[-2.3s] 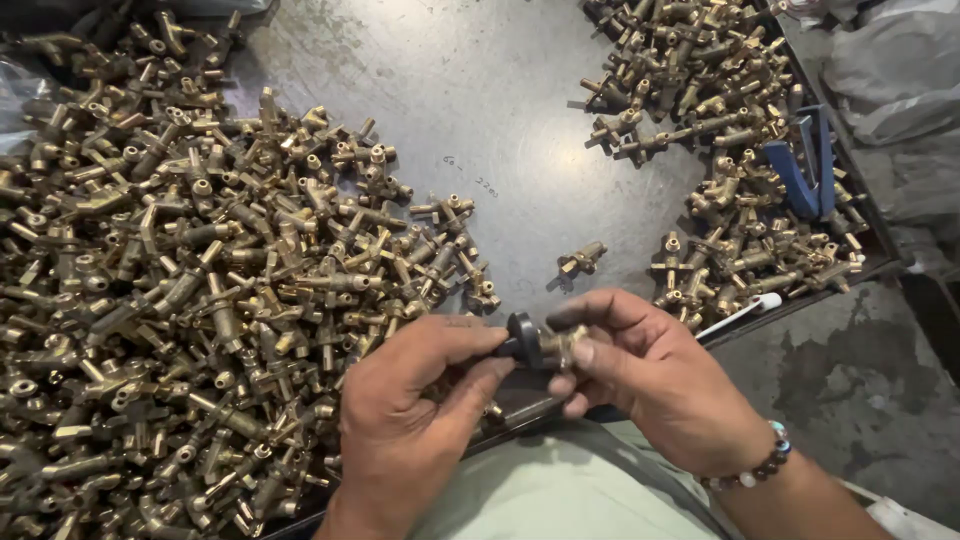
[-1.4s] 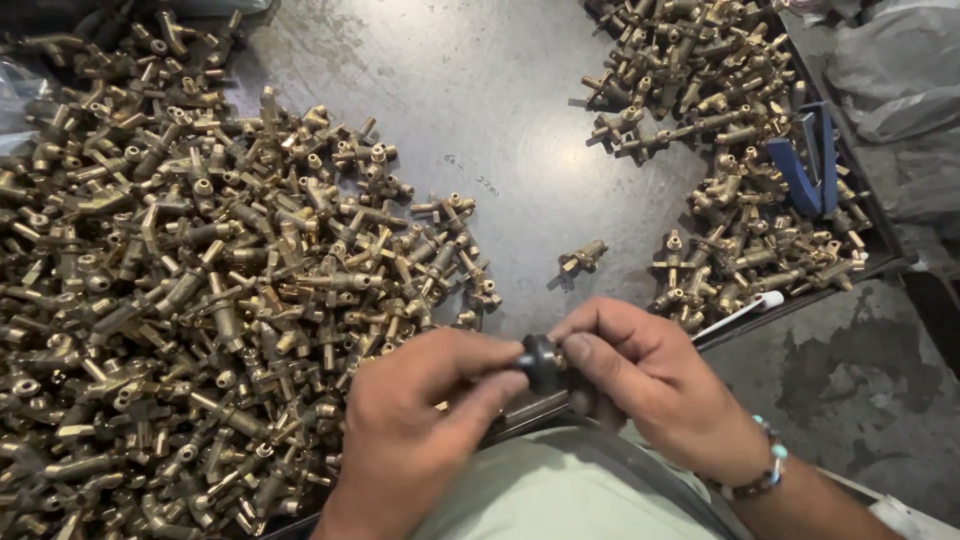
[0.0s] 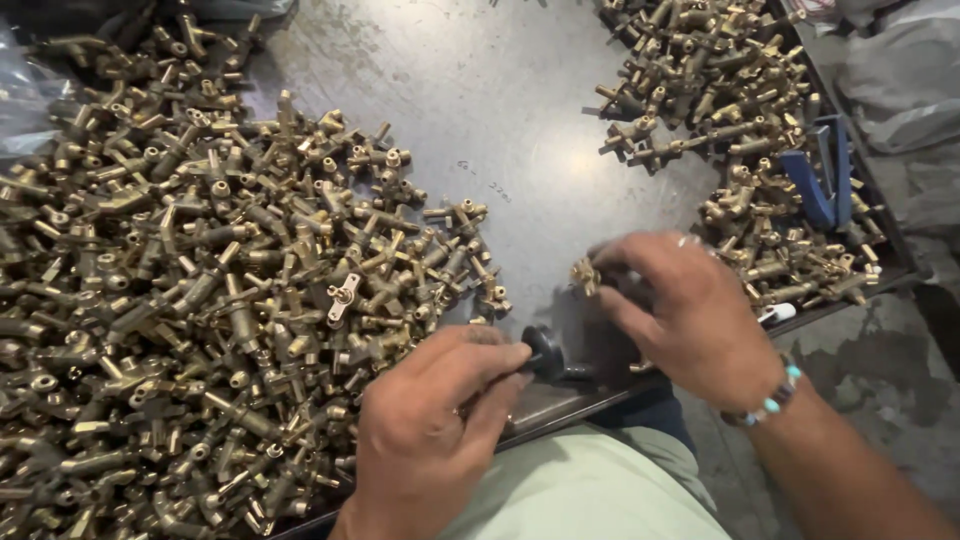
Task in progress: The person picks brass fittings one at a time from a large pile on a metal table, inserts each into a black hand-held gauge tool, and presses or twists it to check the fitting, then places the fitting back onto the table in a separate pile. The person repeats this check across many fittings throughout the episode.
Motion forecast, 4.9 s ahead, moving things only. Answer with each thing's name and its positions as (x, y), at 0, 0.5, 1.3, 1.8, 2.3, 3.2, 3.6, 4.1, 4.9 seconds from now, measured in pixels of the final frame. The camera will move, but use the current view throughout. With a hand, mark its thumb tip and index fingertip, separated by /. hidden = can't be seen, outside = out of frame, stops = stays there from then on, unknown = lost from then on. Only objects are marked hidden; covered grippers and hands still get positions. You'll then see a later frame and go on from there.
black round gauge tool: (542, 354) (555, 360) (564, 375) (584, 374) (537, 375) (555, 379) (555, 381) (551, 383) (528, 378)
brass fitting: (588, 274) (587, 353) (590, 374) (609, 376) hidden hidden hidden hidden hidden
handful of brass fittings: (642, 135) (642, 135) (642, 135) (642, 135) (642, 135) (648, 108) (627, 212) (613, 263) (612, 293)
left hand: (517, 379)/(518, 349) (525, 383)/(525, 350) (534, 383)/(535, 355) (552, 394)/(559, 372) (513, 397)/(506, 372) (533, 400)/(528, 371) (532, 399)/(528, 373) (526, 407)/(525, 377) (501, 404)/(495, 372)
right hand: (601, 296)/(601, 265) (607, 369)/(591, 341) (601, 393)/(595, 353) (622, 379)/(599, 371) (554, 373)/(538, 283) (608, 121)/(621, 72) (616, 240)/(611, 205) (572, 285)/(601, 258) (843, 385)/(797, 356)

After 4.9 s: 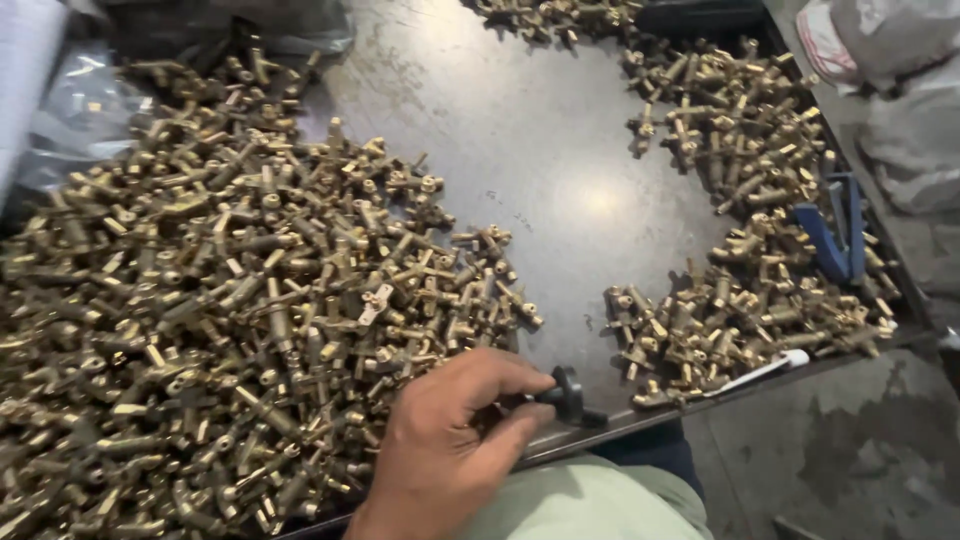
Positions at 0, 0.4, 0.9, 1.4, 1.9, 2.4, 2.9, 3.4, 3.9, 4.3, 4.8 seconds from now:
black round gauge tool: (566, 396) (556, 398) (556, 385) (565, 381) (559, 394) (565, 393) (565, 405) (571, 400) (563, 375) (561, 390) (560, 379)
brass fitting: hidden hidden (654, 363) (605, 382) (591, 394) (605, 372) hidden hidden hidden hidden hidden
brass fitting: hidden hidden hidden hidden hidden hidden (634, 293) (647, 276) (604, 371) (593, 388) (623, 325)
left hand: (538, 419)/(534, 388) (534, 420)/(529, 389) (534, 414)/(528, 380) (537, 408)/(532, 375) (533, 409)/(535, 382) (537, 412)/(536, 391) (547, 426)/(537, 402) (547, 420)/(539, 390) (541, 394)/(535, 366) (536, 397)/(540, 374) (543, 396)/(538, 378)

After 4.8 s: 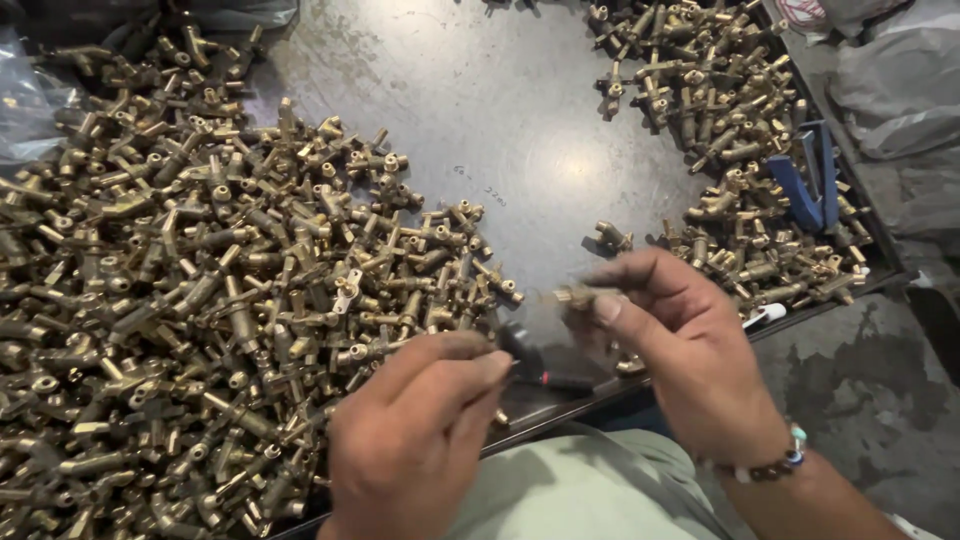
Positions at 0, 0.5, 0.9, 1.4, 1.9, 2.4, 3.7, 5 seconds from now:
black round gauge tool: (519, 360) (527, 364) (533, 364) (528, 354) (533, 362) (525, 353) (547, 373) (534, 377)
brass fitting: (614, 239) (616, 237) (604, 267) (566, 335) (562, 354) (557, 352) (372, 318) (372, 318)
brass fitting: hidden hidden hidden hidden hidden hidden (603, 302) (565, 369)
left hand: (503, 378)/(496, 360) (503, 397)/(502, 366) (504, 390)/(504, 363) (503, 374)/(501, 351) (508, 384)/(503, 360) (502, 379)/(500, 352) (528, 400)/(523, 371) (513, 396)/(510, 369)
right hand: (600, 324)/(582, 301) (610, 257)/(628, 229) (617, 252)/(621, 238) (600, 301)/(578, 325) (581, 332)/(565, 351) (576, 346)/(559, 345) (615, 320)/(611, 290) (573, 371)/(561, 361)

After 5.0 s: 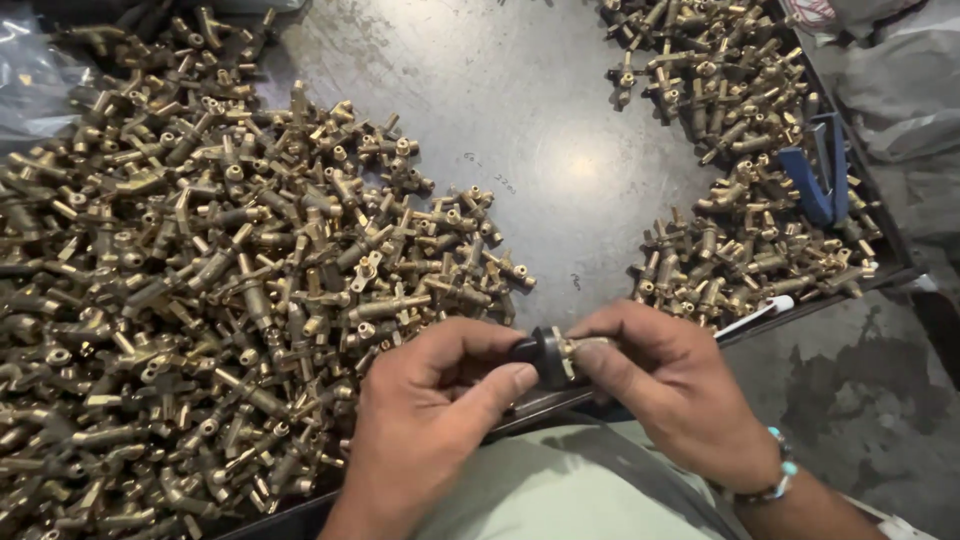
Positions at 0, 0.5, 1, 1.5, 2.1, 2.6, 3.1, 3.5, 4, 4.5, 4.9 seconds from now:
black round gauge tool: (543, 359) (455, 394) (431, 402) (427, 394) (415, 398) (432, 354) (457, 341) (470, 370) (455, 352) (393, 345) (463, 349)
brass fitting: (573, 353) (525, 329) hidden hidden hidden hidden hidden hidden hidden hidden hidden
brass fitting: hidden hidden (654, 271) (601, 294) (586, 306) (535, 324) (520, 335) (509, 361) (502, 342) hidden hidden
brass fitting: hidden hidden hidden hidden hidden hidden hidden hidden hidden (614, 273) (590, 282)
left hand: (521, 377)/(519, 351) (438, 426)/(427, 411) (416, 428)/(404, 403) (414, 425)/(397, 401) (403, 427)/(390, 405) (417, 381)/(399, 352) (438, 365)/(427, 338) (440, 367)/(443, 346) (418, 370)/(419, 351) (376, 369)/(360, 344) (438, 373)/(433, 347)
right hand: (581, 354)/(569, 346) (561, 329)/(537, 321) (646, 282)/(650, 254) (607, 321)/(612, 297) (599, 321)/(608, 297) (553, 335)/(532, 314) (548, 328)/(526, 328) (520, 374)/(505, 331) (522, 337)/(508, 348) (598, 279)/(625, 250) (598, 265)/(591, 249)

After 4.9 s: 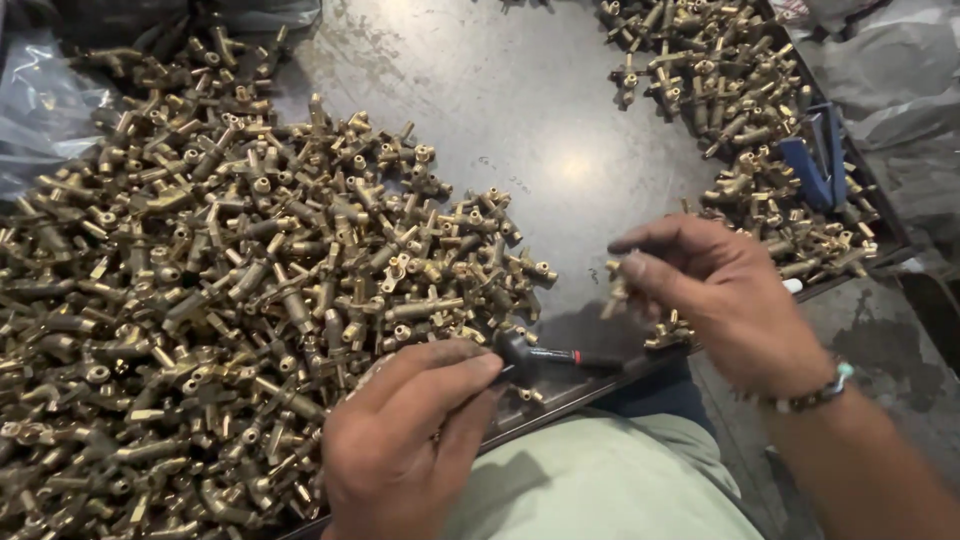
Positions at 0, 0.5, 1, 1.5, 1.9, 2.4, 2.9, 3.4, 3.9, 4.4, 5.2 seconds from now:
black round gauge tool: (513, 359) (545, 340) (527, 341) (477, 361) (468, 369) (510, 373) (535, 357) (512, 378) (500, 350) (480, 368) (547, 345)
brass fitting: (621, 285) (579, 330) (564, 328) (538, 290) hidden hidden hidden hidden hidden hidden hidden
brass fitting: hidden hidden hidden hidden (678, 240) (649, 232) (582, 346) (547, 370) (545, 325) hidden hidden
brass fitting: hidden hidden hidden hidden hidden hidden hidden hidden hidden (684, 278) (581, 335)
left hand: (488, 384)/(485, 359) (525, 371)/(525, 344) (502, 362)/(500, 338) (465, 377)/(456, 364) (458, 400)/(445, 378) (492, 400)/(487, 370) (512, 382)/(510, 350) (487, 385)/(488, 364) (478, 377)/(468, 356) (464, 395)/(453, 368) (521, 371)/(521, 341)
right hand: (628, 268)/(620, 252) (607, 295)/(603, 312) (586, 342)/(578, 314) (577, 306)/(560, 296) (660, 256)/(680, 235) (656, 254)/(667, 234) (603, 365)/(586, 342) (571, 385)/(562, 351) (564, 333)/(545, 335) (683, 283)/(666, 243) (605, 343)/(579, 332)

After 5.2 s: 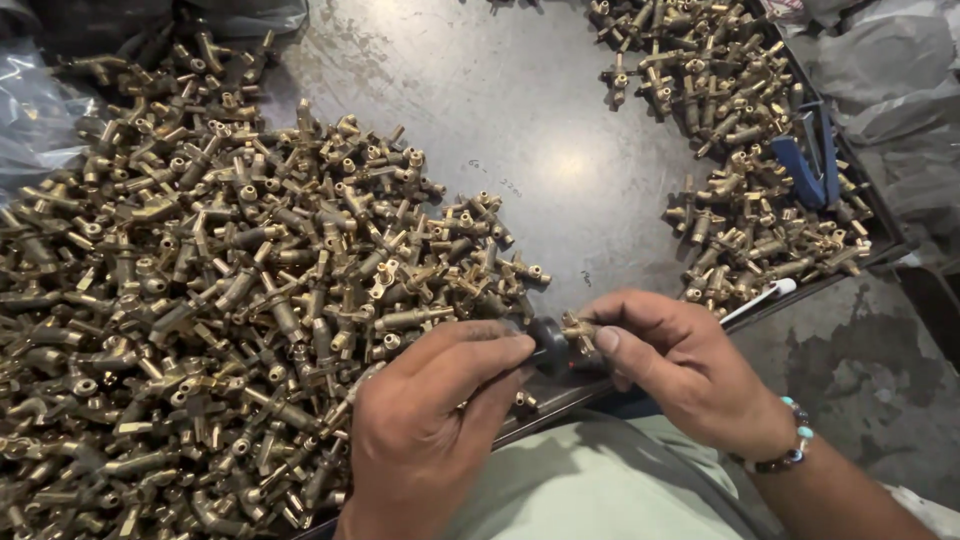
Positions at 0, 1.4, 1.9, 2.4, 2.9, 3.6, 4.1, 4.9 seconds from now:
black round gauge tool: (546, 345) (558, 385) (553, 370) (502, 362) (515, 369) (550, 349) (542, 373) (518, 346)
brass fitting: (582, 333) (594, 385) (590, 367) (519, 274) hidden hidden hidden hidden
brass fitting: hidden hidden hidden hidden (680, 207) (588, 348) (571, 367) (552, 245)
left hand: (520, 371)/(519, 342) (526, 410)/(533, 382) (527, 395)/(528, 365) (480, 384)/(475, 363) (498, 393)/(495, 366) (529, 375)/(528, 341) (516, 377)/(519, 361) (503, 372)/(497, 351)
right hand: (606, 342)/(580, 330) (593, 390)/(574, 382) (596, 381)/(586, 357) (593, 297)/(573, 251) (674, 218)/(704, 192) (608, 369)/(603, 335) (593, 378)/(589, 355) (596, 275)/(578, 225)

